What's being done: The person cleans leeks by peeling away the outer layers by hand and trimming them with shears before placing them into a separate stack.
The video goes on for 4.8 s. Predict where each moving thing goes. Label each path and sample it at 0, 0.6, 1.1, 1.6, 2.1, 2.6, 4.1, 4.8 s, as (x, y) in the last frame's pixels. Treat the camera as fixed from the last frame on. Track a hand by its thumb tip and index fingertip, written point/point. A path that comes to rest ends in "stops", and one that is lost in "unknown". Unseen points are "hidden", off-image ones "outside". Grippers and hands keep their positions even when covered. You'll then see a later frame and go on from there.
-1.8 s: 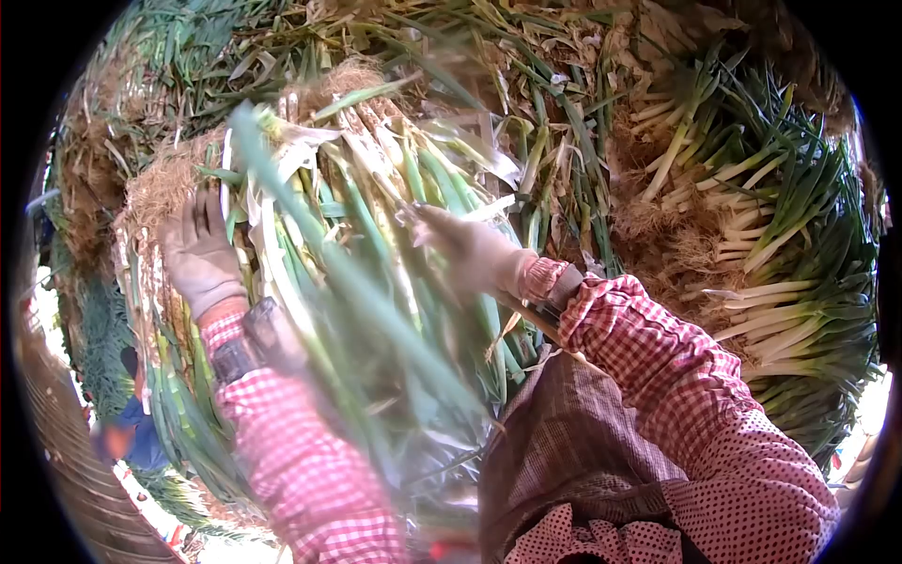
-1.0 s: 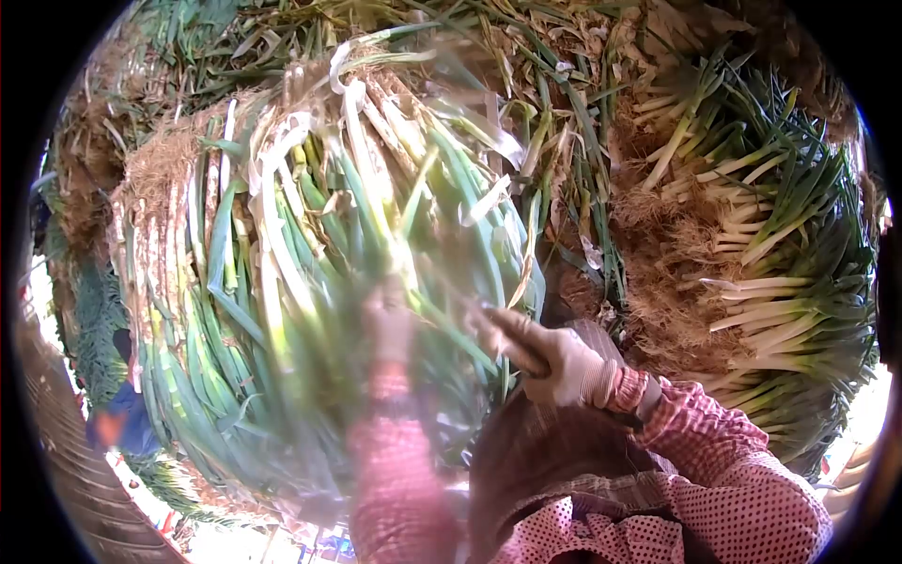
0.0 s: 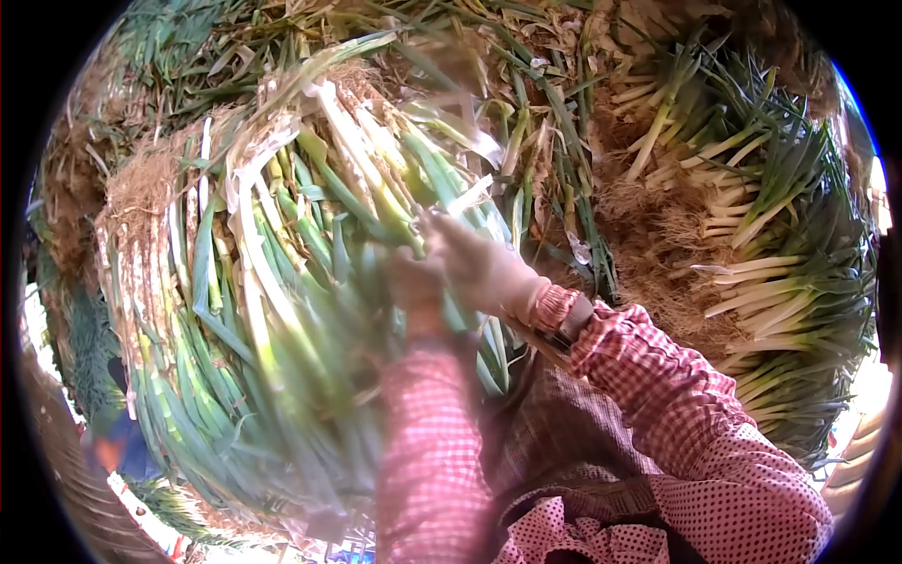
trimming shears: (458, 261) (463, 339) (372, 176) (460, 342) (425, 247) (475, 391) (385, 234) (451, 309)
slender leek: (381, 190) (353, 209) (334, 220) (241, 259) (283, 252) stops
thick leek with dry skin: hidden hidden hidden (329, 196) (371, 233) (346, 249) (325, 257) (348, 254)
left hand: (427, 246)/(407, 249) (407, 280)/(394, 273) (400, 294)/(378, 282) (288, 345)/(278, 333) (411, 290)/(388, 291) (379, 320)/(365, 315) (323, 348)/(353, 332) (366, 325)/(366, 331)
right hand: (482, 320)/(460, 251) (481, 377)/(453, 291) (365, 201)/(365, 142) (479, 370)/(447, 299) (413, 253)/(412, 216) (505, 437)/(466, 352) (385, 271)/(370, 202) (461, 344)/(432, 282)

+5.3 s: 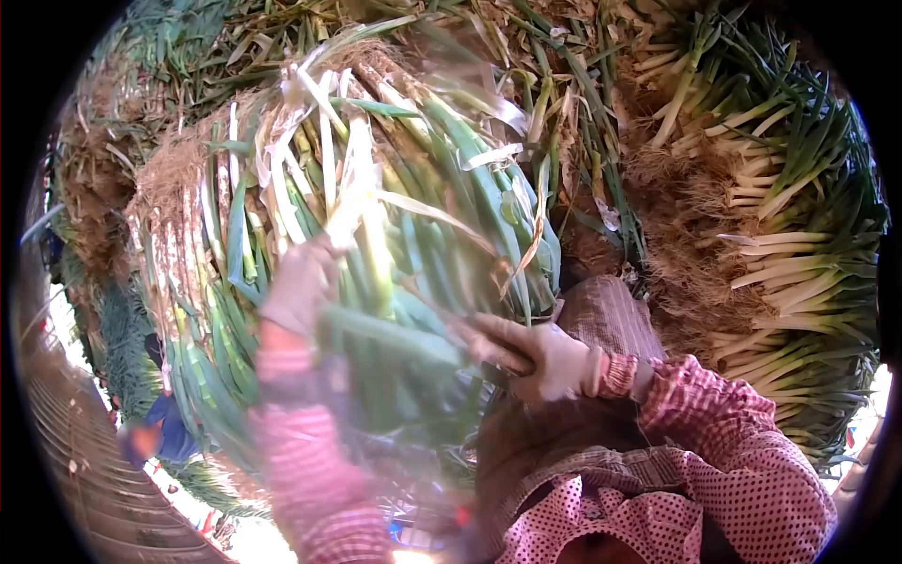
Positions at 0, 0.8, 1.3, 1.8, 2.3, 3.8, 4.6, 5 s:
trimming shears: (482, 343) (511, 332) (500, 380) (491, 384) (480, 362) (431, 258) (503, 434) (491, 414)
thick leek with dry skin: (371, 233) (405, 242) (396, 234) (391, 241) (390, 235) (367, 296) (379, 300) (387, 291)
left hand: (321, 248)/(336, 241) (420, 333)/(423, 314) (417, 303)/(405, 314) (416, 307)/(402, 317) (429, 311)/(401, 305) (409, 402)/(406, 377) (409, 388)/(372, 369) (421, 382)/(388, 362)
right hand: (509, 378)/(475, 309) (538, 370)/(503, 301) (523, 422)/(493, 344) (512, 429)/(486, 351) (497, 406)/(477, 332) (437, 287)/(417, 226) (534, 466)/(486, 404) (518, 450)/(480, 378)

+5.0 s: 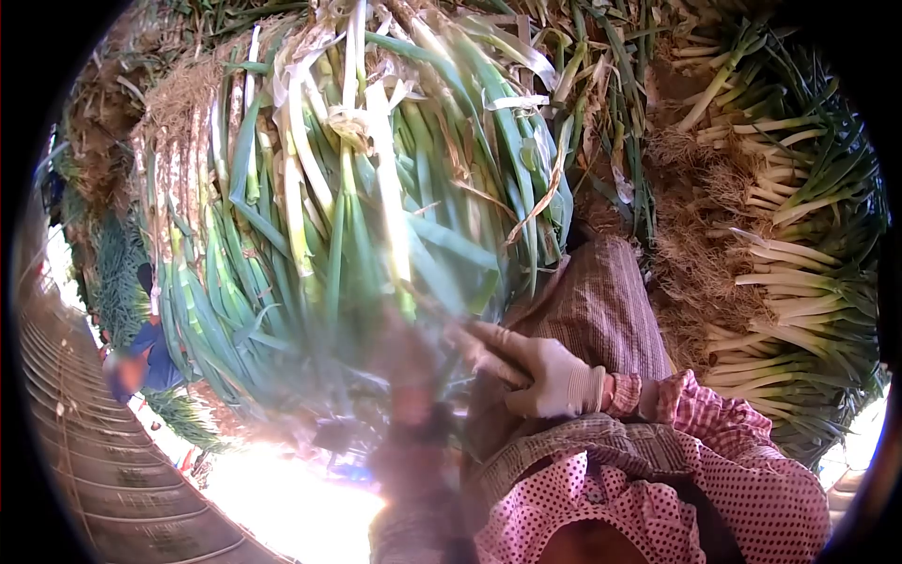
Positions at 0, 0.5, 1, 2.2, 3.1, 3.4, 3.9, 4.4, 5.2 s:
trimming shears: (486, 355) (495, 331) (493, 277) (491, 277) (510, 146) (530, 194) (517, 184) (471, 123) (442, 89)
thick leek with dry skin: (393, 219) (406, 217) (407, 219) (93, 338) hidden hidden hidden hidden hidden
leek with dangling green leaf: hidden hidden hidden hidden (434, 109) (410, 115) (418, 107) (401, 115) (394, 147)
left hand: (414, 318)/(383, 293) (423, 319)/(405, 296) (419, 320)/(405, 297) (258, 338)/(269, 320) (468, 142)/(449, 139) (429, 144)/(424, 150) (416, 125)/(433, 123) (357, 99)/(358, 98) (440, 198)/(444, 194)
right hand: (510, 397)/(480, 316) (512, 369)/(486, 287) (507, 314)/(486, 243) (531, 320)/(483, 249) (530, 211)/(519, 150) (546, 237)/(527, 171) (530, 220)/(505, 152) (481, 150)/(465, 102) (438, 112)/(443, 70)

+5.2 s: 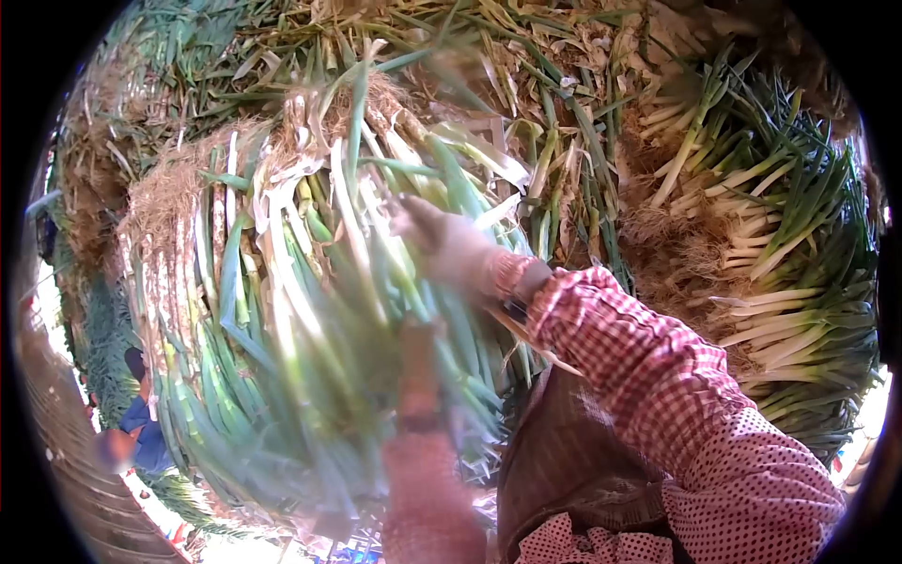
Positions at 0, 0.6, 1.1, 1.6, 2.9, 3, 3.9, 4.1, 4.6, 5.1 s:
trimming shears: (423, 228) (488, 208) (453, 200) (533, 243) (525, 336) (520, 319) (513, 328) (464, 234) (551, 402) (527, 385)
slender leek: (352, 240) (323, 265) (369, 231) stops
leek with dangling green leaf: (378, 268) (340, 279) (386, 233) stops
thick white leek: hidden (428, 192) (454, 197) (446, 190) (455, 216) (455, 216) (427, 250) (429, 276) (448, 272) (446, 267)
left hand: (427, 322)/(430, 316) (369, 356)/(355, 339) (464, 230)/(455, 224) (461, 239)/(462, 237) (360, 220)/(354, 197) (386, 222)/(373, 196) (443, 312)/(434, 301) (436, 337)/(437, 318) (472, 327)/(453, 312) (457, 325)/(429, 301)
right hand: (421, 258)/(422, 204) (482, 244)/(484, 176) (457, 224)/(446, 169) (548, 277)/(531, 214) (538, 370)/(522, 304) (529, 349)/(518, 282) (528, 366)/(507, 293) (464, 269)/(458, 204) (567, 436)/(546, 365) (547, 431)/(526, 358)

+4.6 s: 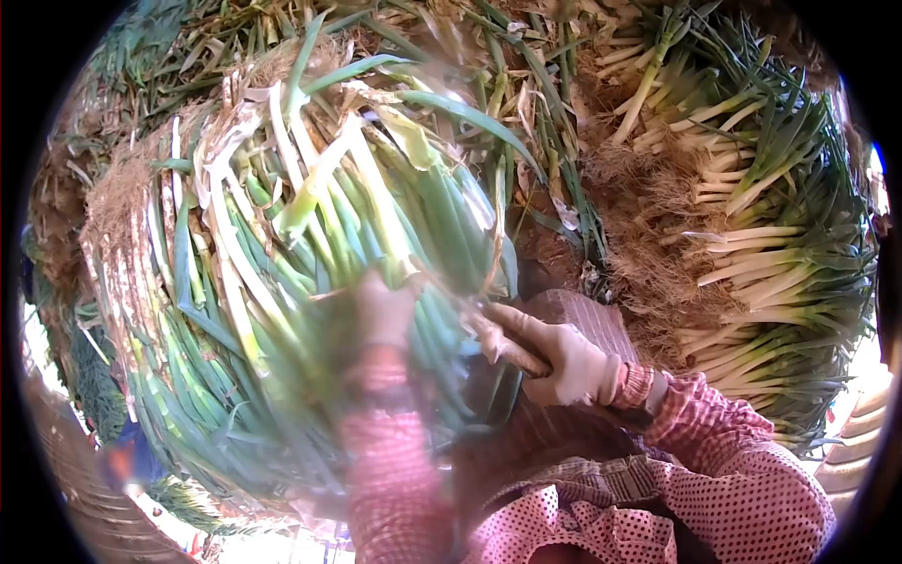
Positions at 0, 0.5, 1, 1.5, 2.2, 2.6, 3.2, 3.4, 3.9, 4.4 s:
trimming shears: (505, 343) (477, 326) (479, 345) (450, 282) (396, 198) (429, 266) (370, 188) (356, 183) (309, 256) (301, 298)
slender leek: (306, 204) (306, 204) (306, 204) (306, 204) (306, 204) (306, 204) (306, 204) (311, 174) (324, 180) (324, 180)
leek with dangling green leaf: (328, 209) (328, 209) (328, 209) (328, 209) (328, 209) (328, 209) (328, 209) (328, 171) (341, 174) (341, 174)
thick white leek: (383, 214) (382, 211) (380, 212) (382, 210) (349, 263) (295, 282) (385, 173) stops
leek with loose white skin: (251, 279) (251, 279) (251, 279) (251, 279) (251, 279) (251, 279) (251, 279) (251, 279) (248, 248) (219, 291)
left hand: (419, 273)/(399, 259) (406, 273)/(374, 252) (409, 274)/(365, 254) (408, 272)/(377, 259) (342, 331)/(356, 314) (332, 387)/(343, 332) (359, 241)/(309, 231) (373, 232)/(327, 221) (307, 287)/(285, 286) (260, 322)/(243, 329)
right hand: (527, 381)/(494, 301) (503, 376)/(475, 296) (503, 395)/(474, 320) (461, 323)/(450, 244) (394, 233)/(395, 172) (449, 316)/(425, 221) (374, 225)/(356, 161) (365, 220)/(349, 155) (337, 278)/(289, 217) (334, 322)/(277, 264)

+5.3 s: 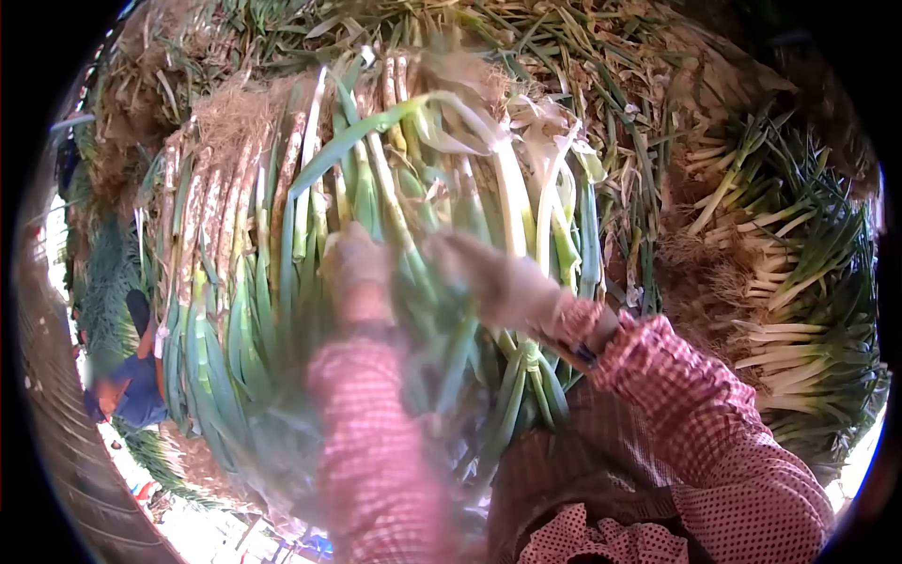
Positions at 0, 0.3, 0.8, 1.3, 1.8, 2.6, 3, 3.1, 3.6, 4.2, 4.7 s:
trimming shears: (465, 268) (475, 337) (487, 373) (501, 387) (450, 254) (494, 337) (430, 245) (415, 208) (500, 241) (559, 276) (538, 221)
leek with brownish stem: (395, 219) (391, 233) (392, 259) (405, 265) (399, 265) (492, 247) (492, 247) hidden hidden hidden hidden
thin pale leek: hidden (398, 192) (398, 192) (398, 192) (398, 192) (398, 192) (389, 204) (396, 204) (468, 186) (534, 152) (534, 152)
left hand: (378, 235)/(360, 237) (427, 403)/(412, 383) (433, 328)/(407, 326) (424, 330)/(387, 327) (415, 337)/(389, 331) (358, 329)/(345, 324) (427, 265)/(415, 270) (430, 256)/(413, 267) (464, 282)/(442, 272) (451, 241)/(440, 254) (404, 198)/(382, 197)
right hand: (483, 300)/(458, 237) (500, 370)/(460, 297) (509, 411)/(484, 346) (518, 427)/(495, 356) (458, 290)/(450, 237) (518, 370)/(485, 302) (431, 269)/(423, 214) (422, 230)/(414, 181) (496, 275)/(487, 212) (574, 314)/(555, 246) (536, 257)/(528, 186)

